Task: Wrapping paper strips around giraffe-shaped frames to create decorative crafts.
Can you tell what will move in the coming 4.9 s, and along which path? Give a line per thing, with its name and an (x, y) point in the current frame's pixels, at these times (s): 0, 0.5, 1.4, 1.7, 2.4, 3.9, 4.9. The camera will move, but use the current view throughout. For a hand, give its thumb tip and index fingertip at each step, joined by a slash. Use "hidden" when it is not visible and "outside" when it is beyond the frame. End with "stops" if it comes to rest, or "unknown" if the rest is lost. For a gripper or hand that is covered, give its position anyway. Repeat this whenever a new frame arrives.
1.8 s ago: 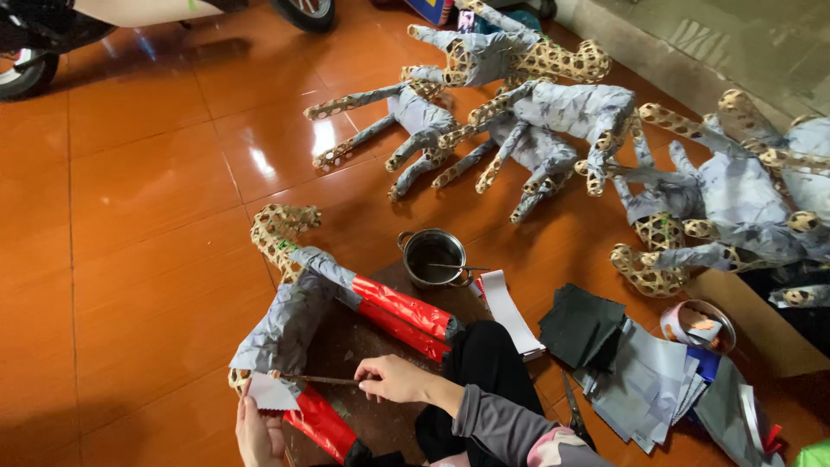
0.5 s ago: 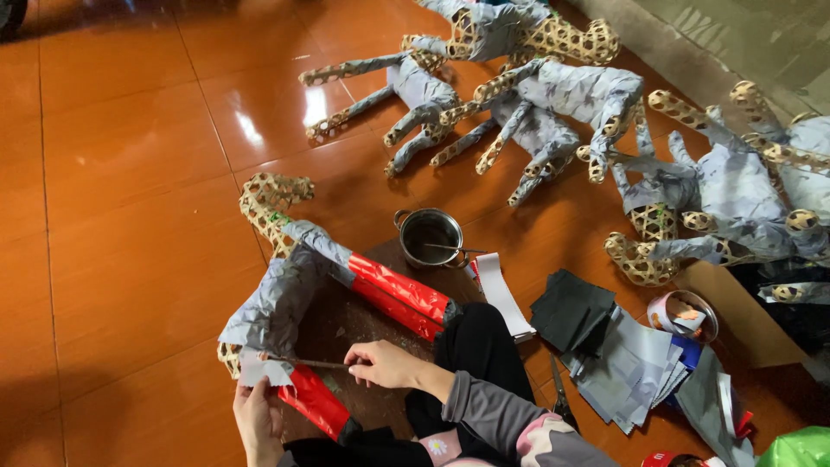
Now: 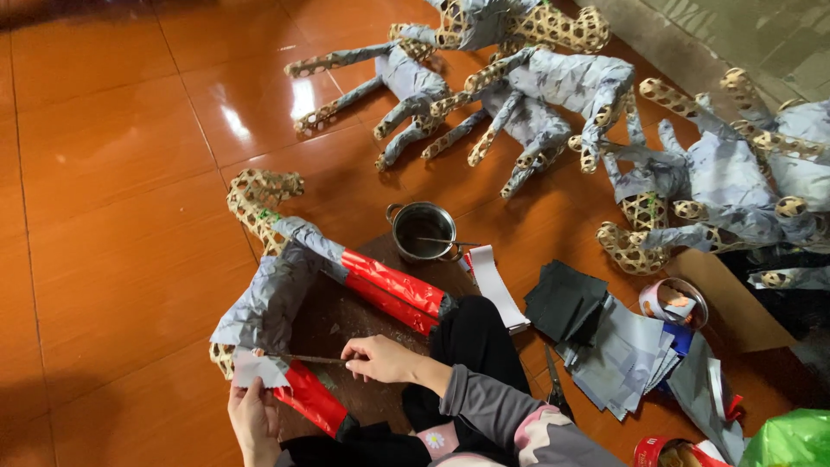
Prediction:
wooden glue stick: (309, 358) (314, 358) (296, 359) (389, 238) (437, 243) stops
red and white paper strip: (258, 370) (265, 371) (264, 377) (262, 372) (266, 349) (269, 388) (261, 383)
left hand: (259, 377)/(248, 363) (270, 377)/(249, 364) (273, 392)/(247, 367) (276, 386)/(254, 364) (222, 378)/(258, 350) (291, 376)/(257, 384) (269, 378)/(247, 388)
right hand: (349, 366)/(345, 364) (347, 363)/(333, 355) (324, 357)/(315, 358) (419, 257)/(409, 249) (271, 361)/(280, 361) (244, 385)/(262, 373) (238, 381)/(255, 351)

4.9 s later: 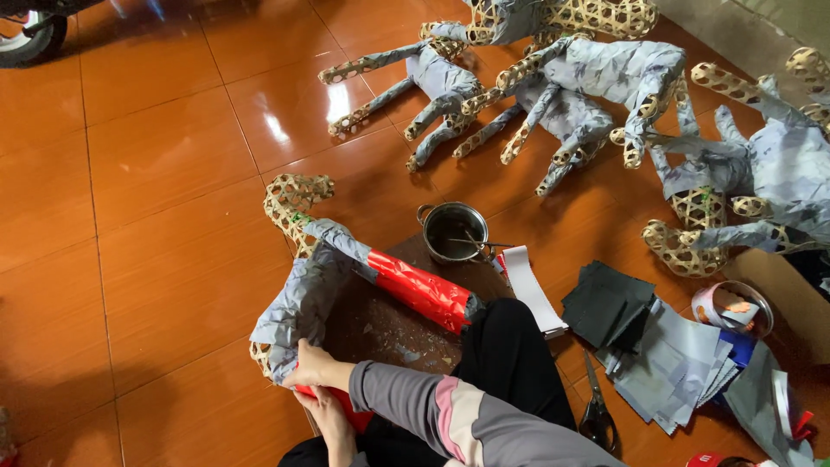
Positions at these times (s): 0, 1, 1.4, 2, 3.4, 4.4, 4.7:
woven giraffe frame with grey body and red legs: (309, 296) (309, 296) (309, 296) (311, 293) (292, 282) (161, 392) (172, 378)
red and white paper strip: (306, 388) (303, 387) (306, 388) (303, 380) (278, 329) (111, 455) (124, 435)
left hand: (313, 383)/(293, 391) (312, 383)/(296, 396) (314, 387)/(308, 383) (307, 415)/(297, 411) (318, 391)/(327, 382) outside outside
right hand: (285, 387)/(301, 356) (282, 381)/(299, 350) (280, 378)/(299, 348) (280, 375)/(301, 334) (316, 352)/(316, 328) outside/(281, 396) (309, 440)/(290, 381)

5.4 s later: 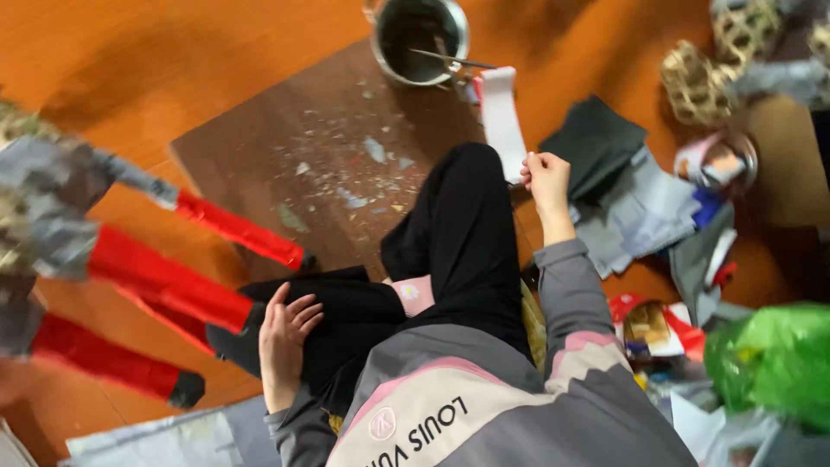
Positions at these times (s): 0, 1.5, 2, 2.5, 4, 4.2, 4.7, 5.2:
bunch of red and white paper strips: (503, 127) (407, 208) (383, 204) (382, 238) (337, 300) (367, 254) (539, 190) (555, 232)
red and white paper strip: hidden hidden hidden hidden (391, 239) (418, 308) (382, 240) (372, 225)
right hand: (531, 153)/(524, 164) (427, 234)/(440, 228) (407, 226)/(413, 226) (428, 204)/(426, 209) (358, 213)/(366, 235) (404, 263)/(375, 217) (524, 191)/(564, 141) (466, 197)/(456, 176)

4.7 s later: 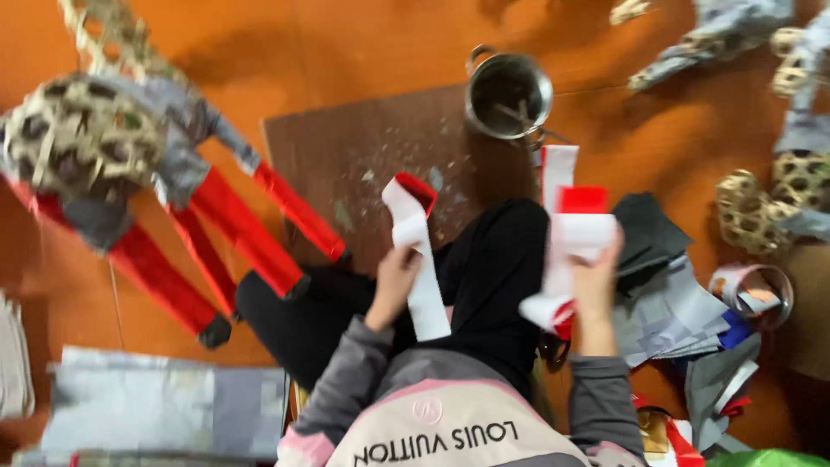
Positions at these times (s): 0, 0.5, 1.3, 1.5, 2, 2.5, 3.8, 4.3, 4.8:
bunch of red and white paper strips: (573, 253) (580, 309) stops
red and white paper strip: (418, 253) (412, 237) (396, 235) (382, 236) (388, 268) (420, 277) (446, 274) (452, 276) (468, 283)
left hand: (420, 258)/(419, 241) (411, 219)/(409, 214) (375, 196)/(384, 196) (371, 187)/(379, 187) (409, 195)/(425, 174) (418, 249)/(418, 249) (453, 218)/(450, 190) (633, 185)/(640, 136) (770, 328)/outside
right hand: (558, 251)/(607, 217) (506, 238)/(502, 217) (421, 148)/(394, 88) (410, 133)/(387, 69) (410, 180)/(367, 164) (416, 241)/(420, 242) (458, 230)/(465, 249) (451, 226)/(457, 246) (461, 219)/(464, 232)

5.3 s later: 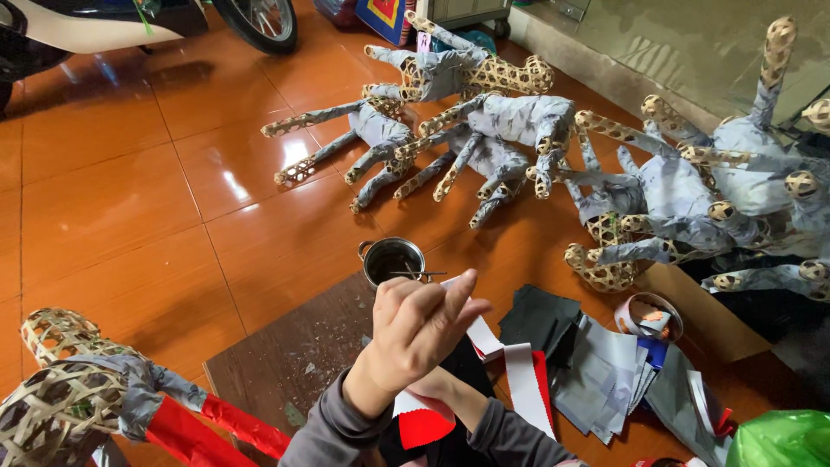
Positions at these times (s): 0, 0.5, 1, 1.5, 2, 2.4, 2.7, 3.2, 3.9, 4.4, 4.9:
wooden glue stick: (413, 279) (413, 279) (413, 279) (413, 279) (413, 279) (404, 260) (404, 273) (391, 302) (301, 358) (378, 445) (399, 408)
red and white paper strip: (418, 409) (423, 374) (438, 357) (342, 392) (329, 370) (326, 393) (325, 393) (329, 394) (334, 395) (319, 385) (319, 391)
red and white paper strip: hidden hidden (380, 397) (340, 397) (331, 377) (325, 394) (325, 395) (329, 398) (337, 397) (323, 387) (321, 391)
left hand: (487, 303)/(468, 277) (405, 376)/(404, 361) (387, 372)/(378, 380) (333, 371)/(331, 355) (361, 436)/(349, 429) (350, 433)/(342, 435) (348, 438)/(335, 439) (346, 438)/(341, 439) (367, 439)/(365, 439) (340, 432)/(345, 436) (344, 435)/(351, 437)
right hand: (398, 356)/(409, 368) (403, 346)/(411, 354) (395, 327)/(404, 340) (341, 340)/(335, 351) (300, 318)/(302, 314) (425, 282)/(417, 273) (420, 289)/(416, 285) (400, 320)/(392, 326) (331, 366)/(310, 359) (403, 449)/(389, 445) (414, 419)/(405, 411)

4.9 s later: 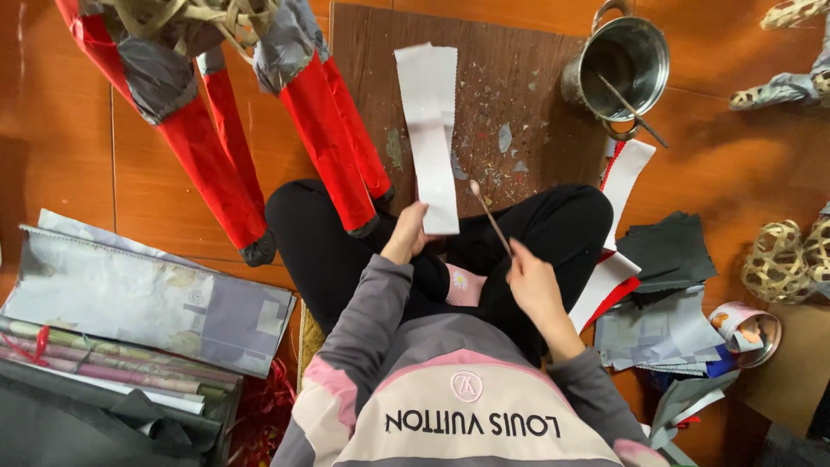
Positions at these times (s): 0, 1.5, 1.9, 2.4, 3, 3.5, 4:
wooden glue stick: (494, 223) (617, 92) stops
red and white paper strip: (432, 140) (439, 190) (459, 191) (441, 184) (326, 275) (229, 23) (180, 48)
red and white paper strip: (428, 137) (436, 118) stops
left hand: (430, 201)/(429, 201) (432, 242)/(437, 240) (454, 201)/(451, 184) unknown
right hand: (515, 259)/(508, 242) (522, 136)/(523, 124) (598, 133)/(580, 134) (510, 273)/(505, 265) (378, 301)/(374, 297) outside/(247, 18) (221, 28)/(237, 40)

